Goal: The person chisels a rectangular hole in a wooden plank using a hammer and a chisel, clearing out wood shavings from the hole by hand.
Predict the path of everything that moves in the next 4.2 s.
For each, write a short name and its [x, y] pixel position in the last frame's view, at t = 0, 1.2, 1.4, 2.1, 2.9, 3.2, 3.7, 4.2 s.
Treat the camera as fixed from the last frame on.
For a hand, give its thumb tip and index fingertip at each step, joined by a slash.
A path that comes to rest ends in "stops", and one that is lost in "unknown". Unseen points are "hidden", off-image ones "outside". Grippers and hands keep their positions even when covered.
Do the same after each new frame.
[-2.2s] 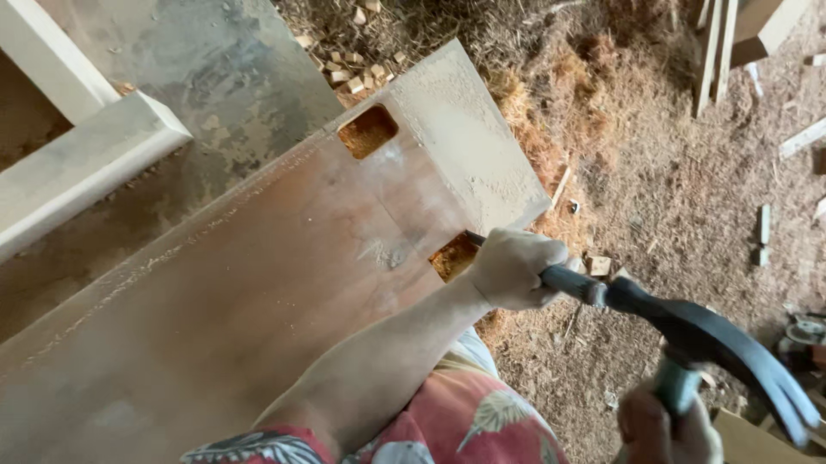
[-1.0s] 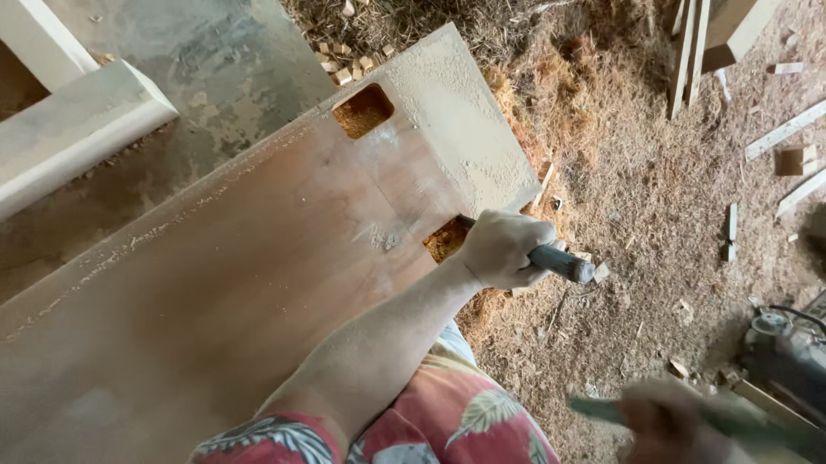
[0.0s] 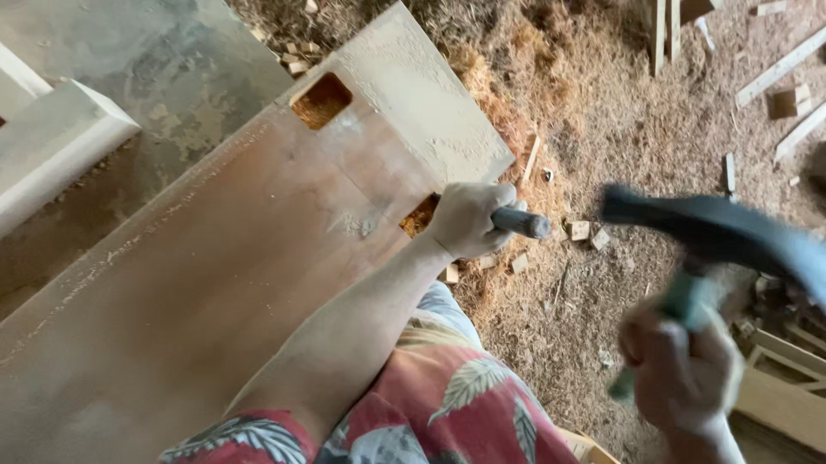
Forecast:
claw hammer with green handle: [688, 290] [552, 310] [553, 318] [559, 311] [727, 303] [728, 315] [731, 332] [623, 287]
chisel with blue handle: [490, 215] [471, 281] [507, 270] [514, 232] [521, 235] [518, 237] [507, 226] [494, 218]
left hand: [519, 212]/[505, 216] [515, 282]/[486, 288] [551, 263]/[511, 273] [558, 222]/[527, 230] [553, 234]/[542, 237] [550, 237]/[535, 239] [540, 221]/[524, 227] [523, 215]/[504, 221]
right hand: [661, 315]/[637, 334] [538, 341]/[535, 361] [537, 346]/[534, 368] [546, 344]/[542, 360] [601, 319]/[598, 337] [610, 325]/[609, 342] [616, 326]/[617, 341] [603, 318]/[598, 337]

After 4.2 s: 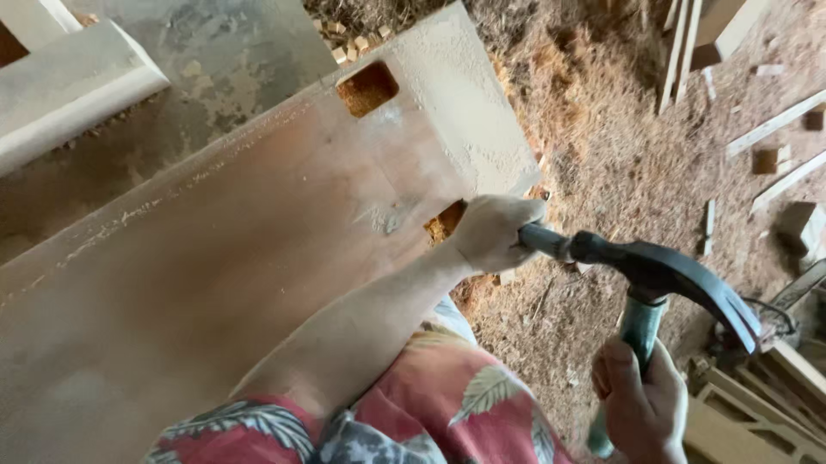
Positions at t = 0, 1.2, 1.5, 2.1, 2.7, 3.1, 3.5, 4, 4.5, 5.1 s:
claw hammer with green handle: [641, 320] [611, 334] [608, 331] [743, 399] [738, 339] [749, 339] [712, 316] [797, 358] [757, 318] outside
chisel with blue handle: [516, 229] [543, 249] [543, 248] [546, 235] [545, 229] [544, 221] [535, 219] [525, 220] [520, 197] [512, 197]
left hand: [547, 230]/[527, 234] [584, 249]/[559, 249] [583, 242]/[556, 247] [587, 230]/[557, 238] [579, 222]/[557, 232] [575, 218]/[553, 225] [568, 212]/[546, 223] [556, 222]/[537, 230] [549, 229]/[523, 228] [536, 225]/[512, 228]
right hand: [618, 348]/[606, 365] [597, 352]/[577, 371] [595, 350]/[575, 369] [709, 366]/[651, 375] [709, 358]/[655, 372] [719, 335]/[671, 353] [672, 335]/[647, 355] [774, 379]/[710, 381] [717, 348]/[680, 364] [776, 402]/[706, 383]

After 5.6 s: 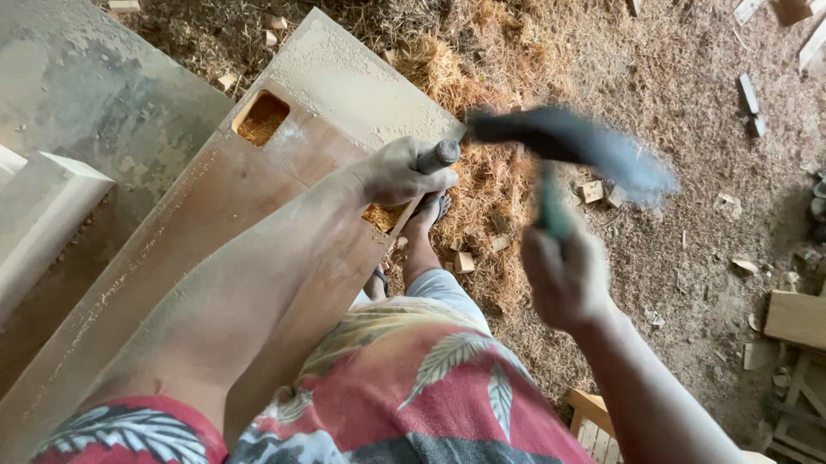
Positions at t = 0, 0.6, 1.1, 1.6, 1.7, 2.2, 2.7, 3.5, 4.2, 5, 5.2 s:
claw hammer with green handle: [552, 200] [544, 194] [506, 221] [540, 257] [531, 262] [501, 262] [469, 205] [373, 98] [386, 95] stops
chisel with blue handle: [418, 164] [417, 165] [418, 222] [407, 280] [407, 277] [311, 226] [143, 153] [310, 226] [452, 253] [444, 241] [445, 239]
left hand: [452, 183]/[435, 194] [450, 183]/[430, 193] [449, 225]/[428, 232] [444, 291]/[421, 280] [441, 288]/[425, 275] [325, 187]/[324, 215] [123, 91]/[142, 139] [357, 216]/[345, 203] [482, 270]/[483, 237] [475, 238]/[463, 222] [476, 237]/[461, 221]
right hand: [566, 227]/[548, 245] [546, 220]/[541, 232] [500, 260]/[508, 270] [534, 284]/[529, 303] [523, 291]/[517, 307] [501, 300]/[507, 319] [476, 239]/[490, 255] [403, 156]/[404, 131] [488, 279]/[496, 263] [473, 259]/[472, 263] [473, 255]/[469, 256]

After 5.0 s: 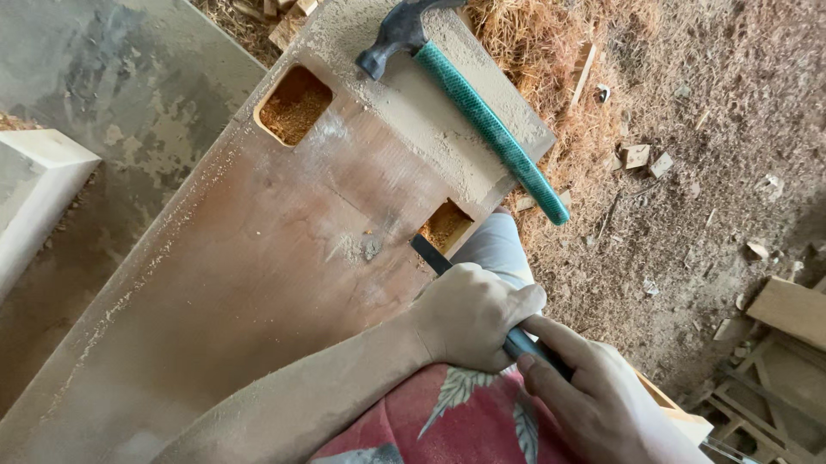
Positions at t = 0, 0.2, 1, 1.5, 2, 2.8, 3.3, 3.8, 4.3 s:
chisel with blue handle: [493, 320] [495, 319] [508, 308] [500, 306] [478, 307] [473, 297] [481, 310] [478, 318] [465, 309]
left hand: [536, 342]/[525, 313] [538, 343]/[523, 313] [551, 332]/[532, 298] [527, 325]/[525, 291] [506, 328]/[502, 289] [513, 307]/[500, 293] [524, 314]/[507, 300] [512, 330]/[501, 313] [506, 340]/[495, 301]
right hand: [525, 359]/[518, 343] [527, 355]/[515, 334] [542, 336]/[528, 316] [520, 342]/[512, 313] [490, 354]/[498, 321] [492, 342]/[487, 309] [507, 348]/[502, 330] [504, 362]/[499, 335] [490, 362]/[492, 340]

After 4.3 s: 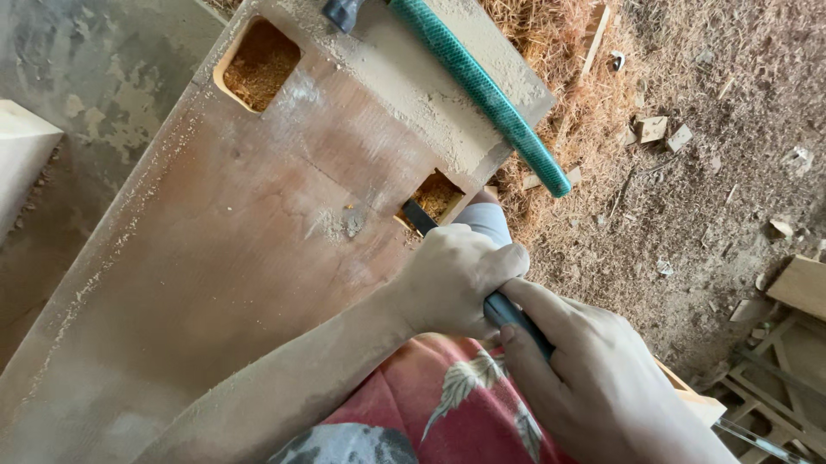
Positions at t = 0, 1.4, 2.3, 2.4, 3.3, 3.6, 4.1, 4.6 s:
chisel with blue handle: [478, 284] [481, 289] [497, 276] [500, 275] [500, 268] [503, 267] [489, 275] [491, 278]
left hand: [523, 316]/[510, 274] [513, 324]/[510, 286] [531, 290]/[521, 269] [531, 292]/[521, 269] [534, 289]/[525, 258] [544, 273]/[527, 252] [520, 277]/[513, 241] [513, 293]/[510, 266]
right hand: [507, 339]/[507, 316] [502, 342]/[498, 300] [516, 324]/[513, 290] [521, 327]/[516, 289] [521, 312]/[519, 282] [530, 309]/[537, 265] [490, 328]/[501, 295] [521, 316]/[515, 295]

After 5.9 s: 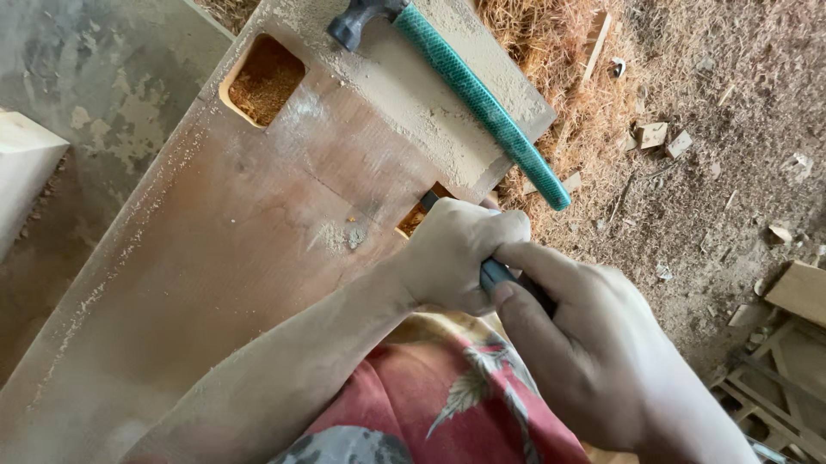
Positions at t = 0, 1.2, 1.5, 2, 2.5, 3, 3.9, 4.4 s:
chisel with blue handle: [485, 260] [519, 301] [549, 274] [556, 285] [672, 265] [537, 280] [551, 293] [544, 280]
left hand: [526, 280]/[507, 250] [463, 267]/[476, 241] [420, 206]/[421, 200] [422, 201]/[414, 196] [265, 232]/[255, 231] [491, 321]/[515, 299] [597, 314]/[591, 299] [607, 294]/[577, 278]
right hand: [497, 291]/[493, 281] [557, 363]/[547, 312] [591, 358]/[582, 306] [596, 361]/[583, 314] [655, 398]/[685, 325] [575, 354]/[578, 300] [602, 359]/[585, 309] [590, 330]/[575, 294]

